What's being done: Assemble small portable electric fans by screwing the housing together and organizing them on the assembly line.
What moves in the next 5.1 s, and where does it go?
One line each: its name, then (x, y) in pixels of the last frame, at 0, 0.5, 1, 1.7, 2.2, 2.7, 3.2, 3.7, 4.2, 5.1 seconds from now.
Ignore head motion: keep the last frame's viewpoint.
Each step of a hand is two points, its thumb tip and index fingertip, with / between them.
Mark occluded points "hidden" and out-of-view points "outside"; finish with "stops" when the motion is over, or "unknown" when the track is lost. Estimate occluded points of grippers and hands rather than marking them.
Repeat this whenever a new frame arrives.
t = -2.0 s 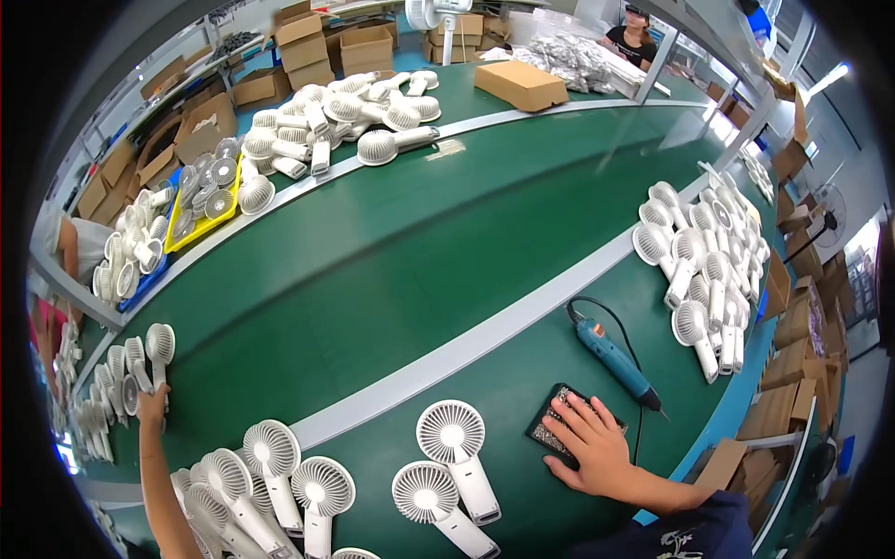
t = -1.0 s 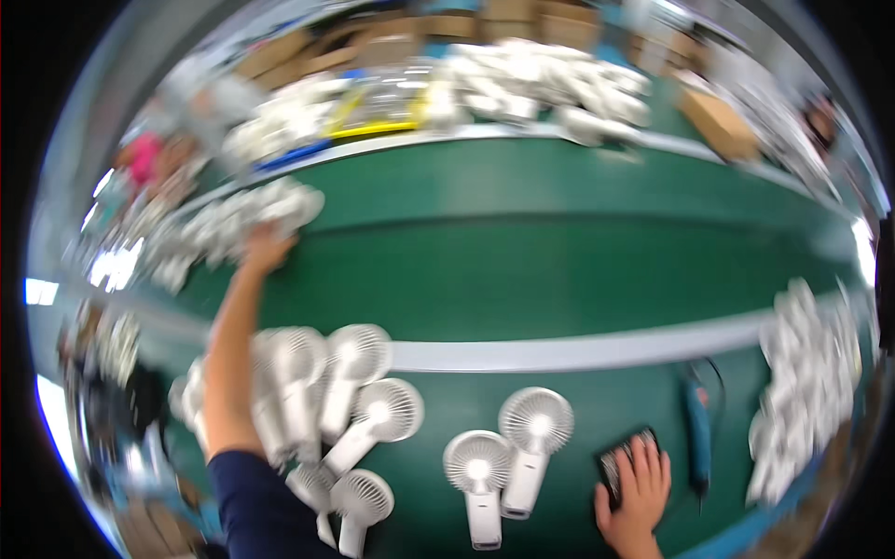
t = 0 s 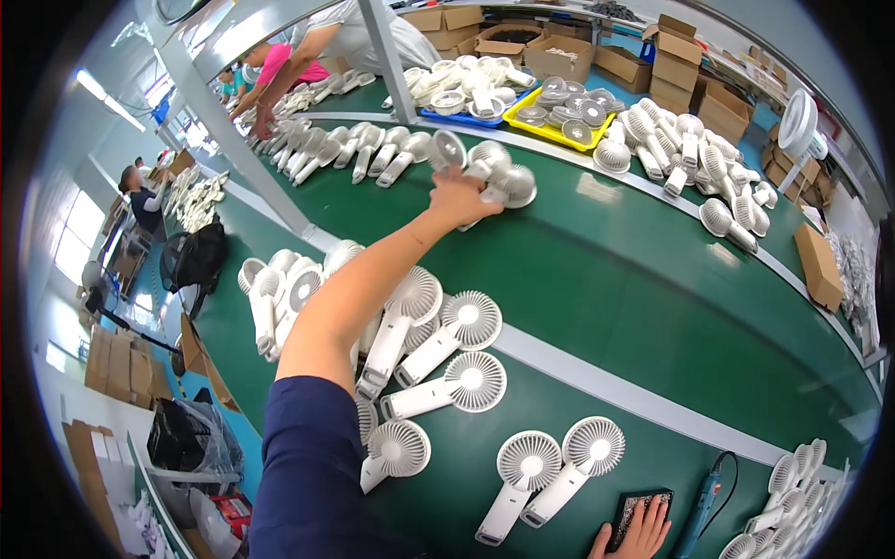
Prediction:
bunch of white handheld fans: (480, 172) (477, 159) (211, 376) (260, 361) stops
bunch of white handheld fans: (389, 151) (389, 151) (389, 151) (389, 151) (389, 151) (389, 151) (430, 155) (463, 161) (488, 173) (507, 170)
left hand: (502, 207)/(480, 191) (504, 204)/(477, 185) (244, 384)/(237, 386) (276, 363)/(245, 348) (271, 361)/(237, 342) (391, 196)/(376, 169) (427, 179)/(393, 166) (450, 186)/(416, 163) (494, 215)/(470, 186) (501, 198)/(502, 167)
right hand: (611, 524)/(644, 500) (609, 520)/(639, 496) (613, 515)/(648, 487) (610, 518)/(645, 490) (616, 529)/(649, 506) (609, 541)/(638, 519) outside/(633, 540) (611, 547)/(636, 528) (615, 539)/(643, 518) unknown

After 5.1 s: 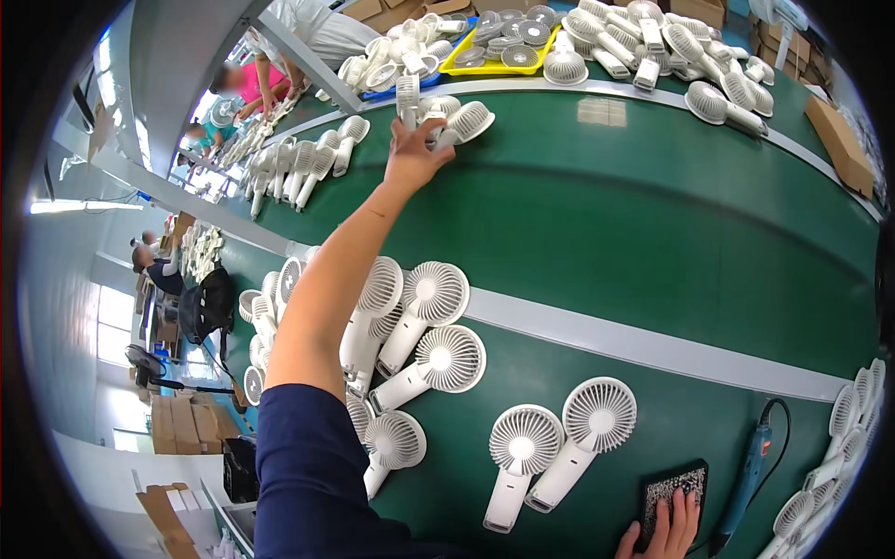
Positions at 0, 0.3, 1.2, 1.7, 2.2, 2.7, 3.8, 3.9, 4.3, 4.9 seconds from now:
bunch of white handheld fans: (438, 123) (413, 114) (315, 380) stops
pair of white handheld fans: (310, 165) (310, 165) (310, 165) (310, 165) (310, 165) (310, 165) (344, 152) (409, 229) (508, 355) (513, 339)
left hand: (449, 152)/(440, 121) (418, 149)/(411, 118) (349, 413)/(314, 380) (348, 426)/(302, 382) (273, 410)/(249, 375) (315, 217)/(302, 188) (337, 210)/(326, 179) (388, 296)/(373, 253) (483, 412)/(467, 370) (477, 370)/(490, 332)

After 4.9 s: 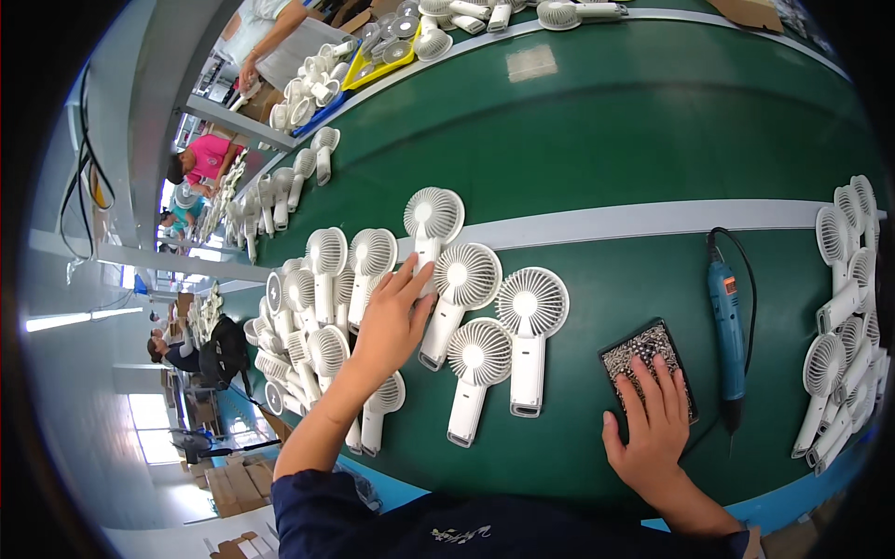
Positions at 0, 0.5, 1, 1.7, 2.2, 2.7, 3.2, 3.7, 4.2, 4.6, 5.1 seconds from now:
pair of white handheld fans: (445, 263) (447, 281) stops
pair of white handheld fans: (313, 158) (313, 158) (313, 158) (331, 151) (334, 153) (348, 269) (379, 294) (375, 286) (365, 289) stops
bunch of white handheld fans: hidden hidden hidden hidden hidden (280, 200) (280, 200) (280, 200) (280, 200) (280, 200) (309, 168)
left hand: (430, 301)/(430, 266) (423, 266)/(416, 228) (413, 226)/(405, 198) (359, 160)/(332, 167) (346, 167)/(341, 174) (369, 317)/(341, 286) (406, 341)/(373, 313) (402, 330)/(373, 323) (374, 314)/(337, 295) (317, 219)/(302, 210) (335, 186)/(312, 184)

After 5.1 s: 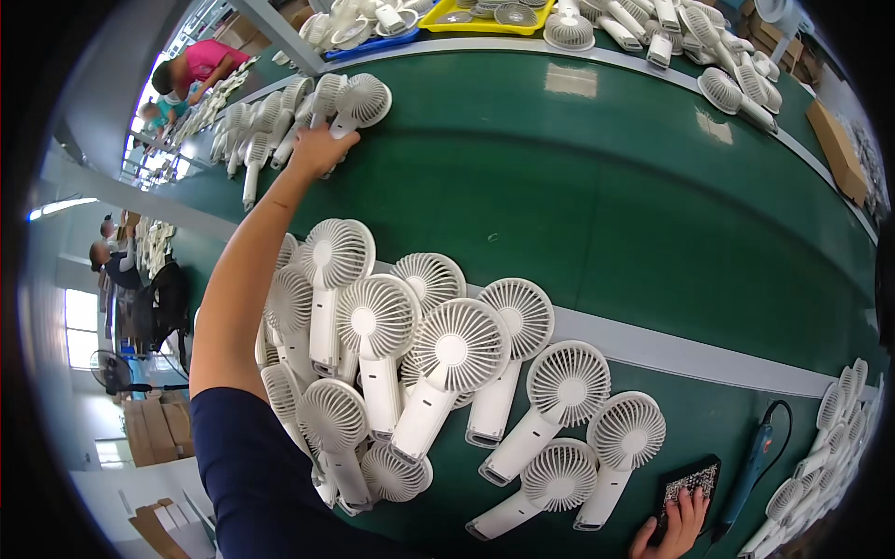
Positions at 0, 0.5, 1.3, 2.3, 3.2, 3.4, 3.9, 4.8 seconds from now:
bunch of white handheld fans: (340, 109) (366, 73) (516, 455) (510, 461) stops
bunch of white handheld fans: hidden hidden (285, 138) (285, 138) (331, 109) (344, 106) (314, 123) (274, 354)
left hand: (355, 141)/(324, 127) (359, 135)/(336, 110) (482, 470)/(471, 434) (305, 227)/(292, 192) (321, 136)/(309, 125) (342, 145)/(333, 130) (295, 193)/(281, 144) (294, 392)/(264, 372)

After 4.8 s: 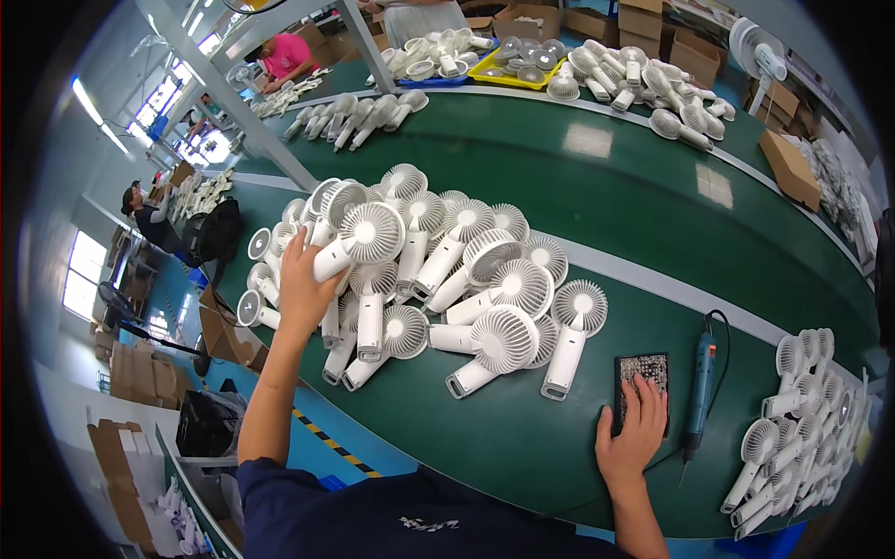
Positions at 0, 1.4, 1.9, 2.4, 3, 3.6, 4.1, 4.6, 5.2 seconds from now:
bunch of white handheld fans: (347, 229) (373, 249) stops
bunch of white handheld fans: hidden (375, 119) (381, 120) (380, 104) (389, 103) (258, 197) (283, 220) (270, 239) (276, 233)
left hand: (343, 272)/(327, 250) (363, 161)/(353, 141) (379, 152)/(363, 135) (377, 134)/(368, 128) (379, 132)/(379, 116) (270, 243)/(264, 224) (302, 251)/(284, 225) (266, 245)/(260, 242) (274, 266)/(258, 253)
right hand: (612, 412)/(628, 386) (622, 419)/(635, 397) (627, 429)/(637, 411) (626, 445)/(639, 425) (624, 429)/(635, 409) (635, 402)/(652, 382) (631, 402)/(645, 379) (631, 400)/(644, 378) (642, 405)/(654, 386)

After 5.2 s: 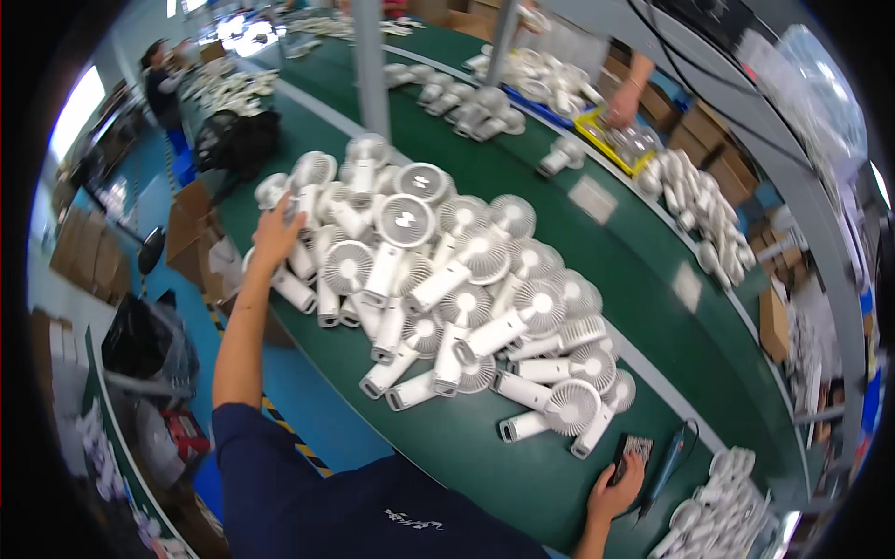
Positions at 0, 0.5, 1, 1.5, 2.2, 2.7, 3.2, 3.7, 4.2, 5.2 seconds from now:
bunch of white handheld fans: (513, 129) (513, 129) (551, 146) (519, 135) (527, 144) (576, 173) (367, 140) (353, 182) (343, 188) (343, 188)
left hand: (298, 216)/(282, 192) (520, 172)/(513, 150) (554, 179)/(533, 163) (505, 166)/(469, 122) (508, 169)/(490, 145) (566, 206)/(538, 180) (370, 195)/(344, 159) (355, 214)/(325, 199) (262, 244)/(239, 241) (342, 208)/(333, 183)

